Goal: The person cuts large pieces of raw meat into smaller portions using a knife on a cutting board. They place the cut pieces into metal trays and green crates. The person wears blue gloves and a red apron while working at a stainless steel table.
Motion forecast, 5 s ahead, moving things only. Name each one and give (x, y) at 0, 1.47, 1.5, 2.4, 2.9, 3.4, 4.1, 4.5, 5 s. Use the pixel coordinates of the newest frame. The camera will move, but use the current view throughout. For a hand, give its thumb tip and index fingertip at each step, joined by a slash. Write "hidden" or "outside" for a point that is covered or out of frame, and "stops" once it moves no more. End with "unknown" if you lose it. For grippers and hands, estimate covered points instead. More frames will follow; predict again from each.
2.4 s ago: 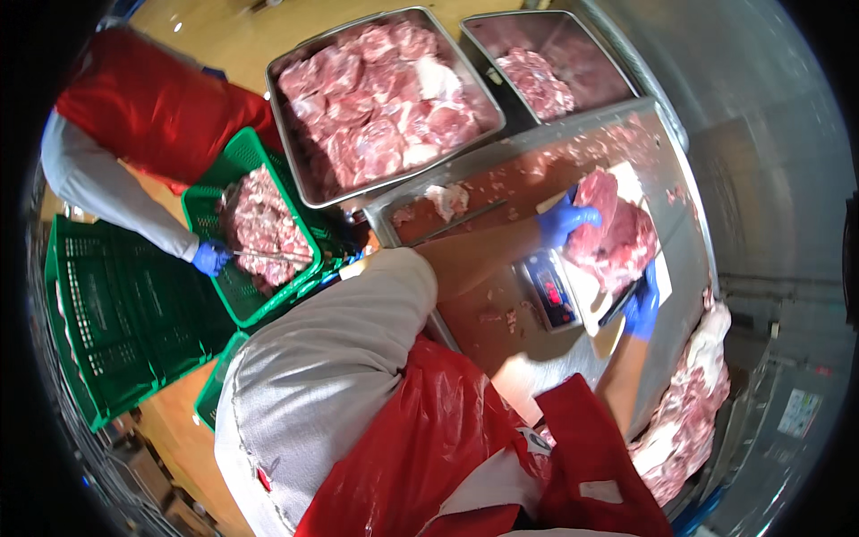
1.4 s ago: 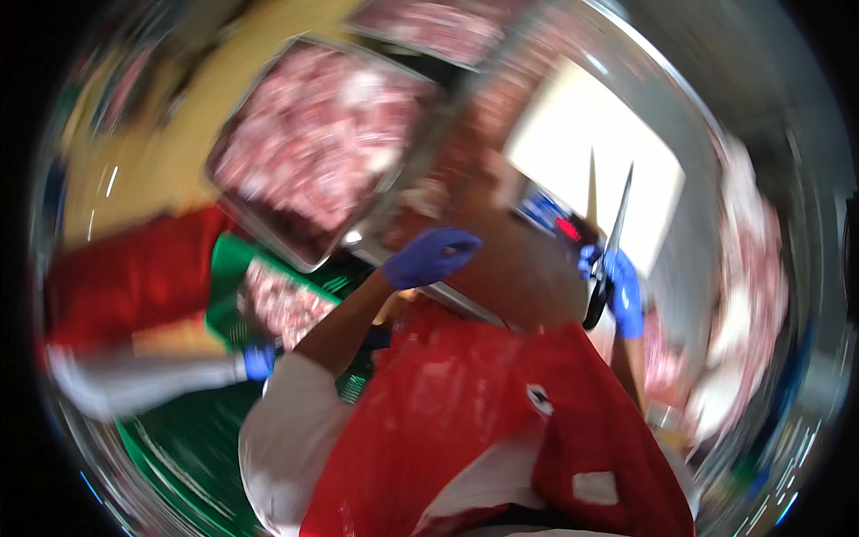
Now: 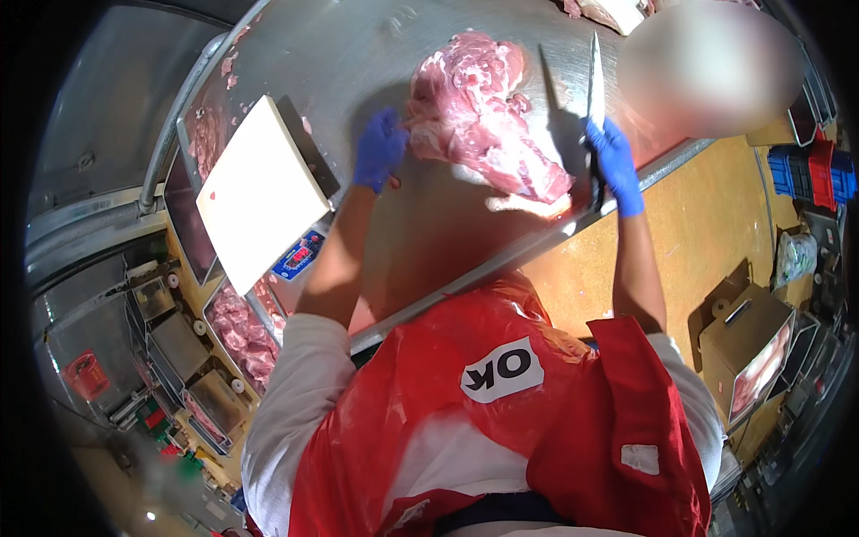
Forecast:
black-handled butcher knife: (596, 121) (466, 148) (469, 152) (435, 162) (413, 169) (428, 177) (552, 210) (552, 168) (506, 218)
large pink meat piece: (476, 107) (432, 98) (432, 100) (364, 146) (363, 146) (412, 137) (404, 174) (404, 174) (441, 151)
long pink meat cut: hidden hidden hidden (425, 177) (474, 174) (543, 258) (151, 246) (102, 273) hidden
left hand: (408, 129)/(393, 110) (415, 168)/(385, 147) (414, 170)/(385, 148) (424, 201)/(415, 161) (475, 189)/(448, 145) (527, 312)/(530, 165) unknown
right hand: (579, 128)/(573, 131) (444, 148)/(445, 137) (450, 154)/(450, 142) (447, 204)/(452, 200) (411, 158)/(416, 168) (415, 164)/(417, 173) (541, 211)/(542, 219) (549, 164)/(545, 171) (503, 212)/(489, 215)

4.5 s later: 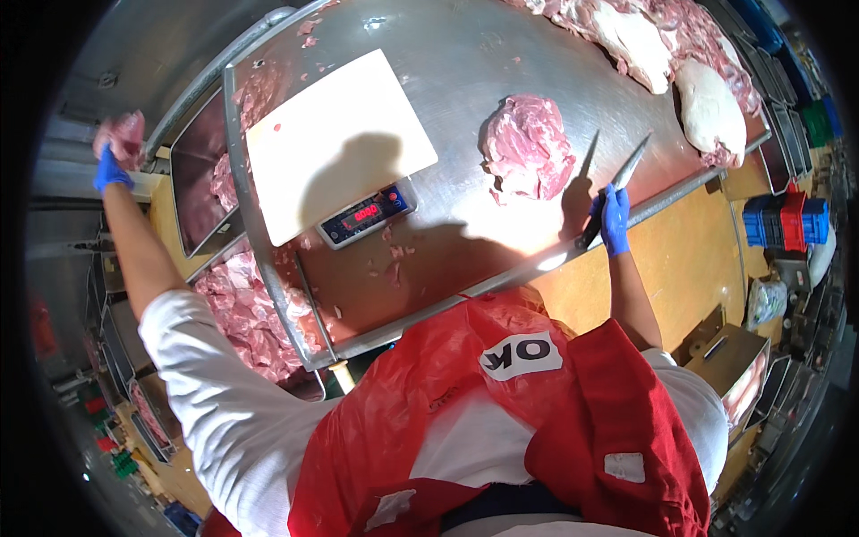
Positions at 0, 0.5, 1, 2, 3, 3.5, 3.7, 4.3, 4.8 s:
black-handled butcher knife: (613, 191) (571, 224) (585, 177) (522, 106) (443, 163) (400, 170) (354, 166) (373, 166) (364, 172)
large pink meat piece: (528, 148) (534, 153) (539, 175) (366, 126) (353, 128) (349, 127) (345, 121) (350, 128) (350, 128)
left hand: (129, 113)/(132, 112) (523, 106)/(517, 92) (531, 150)/(529, 135) (276, 270)/(270, 263) (322, 138)/(310, 123) (312, 142)/(302, 130) (288, 152)/(281, 140) (330, 187)/(309, 169) (312, 186)/(311, 180)
right hand: (612, 187)/(607, 192) (569, 219)/(557, 219) (584, 182)/(578, 177) (511, 102)/(510, 113) (436, 163)/(439, 171) (373, 172)/(389, 175) (344, 173)/(349, 171) (391, 187)/(392, 179) (383, 184)/(384, 174)

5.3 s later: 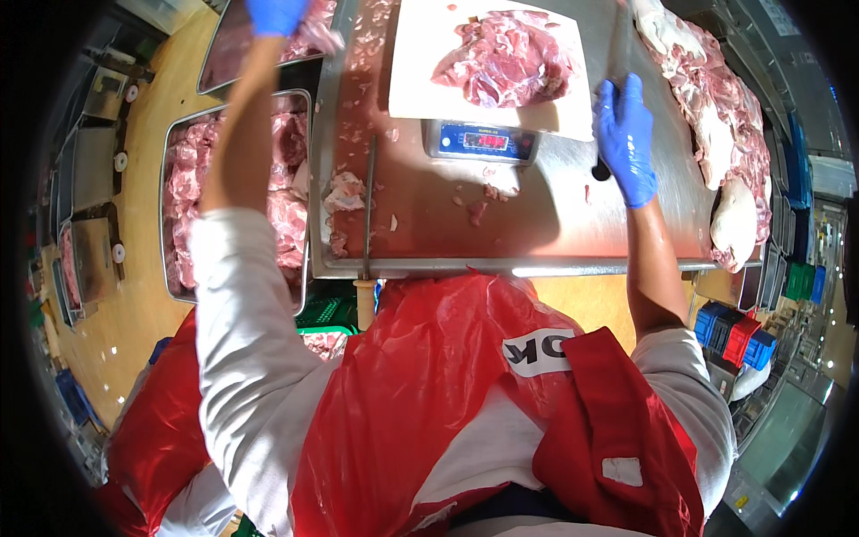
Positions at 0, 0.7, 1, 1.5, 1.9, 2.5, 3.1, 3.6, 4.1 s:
black-handled butcher knife: (613, 89) (532, 98) (511, 112) (511, 126) (467, 65) (592, 188) (537, 82) (548, 43) (580, 97)
large pink meat piece: (509, 59) (509, 59) (509, 59) (509, 59) (509, 59) (509, 59) (503, 53) (491, 65) (501, 61)
small meat trimming: hidden hidden (447, 70) (442, 65) (432, 69) outside hidden hidden hidden
left hand: outside (484, 106)/(489, 90) (475, 100)/(476, 93) (425, 63)/(418, 66) (413, 74)/(409, 78) outside (496, 18)/(494, 14) (444, 94)/(433, 82) (500, 84)/(512, 52)
right hand: (601, 86)/(612, 90) (534, 123)/(539, 119) (524, 136)/(527, 128) (531, 158)/(531, 147) (469, 92)/(475, 82) (589, 205)/(591, 206) (533, 78)/(527, 70) (545, 33)/(540, 34) (574, 103)/(570, 111)

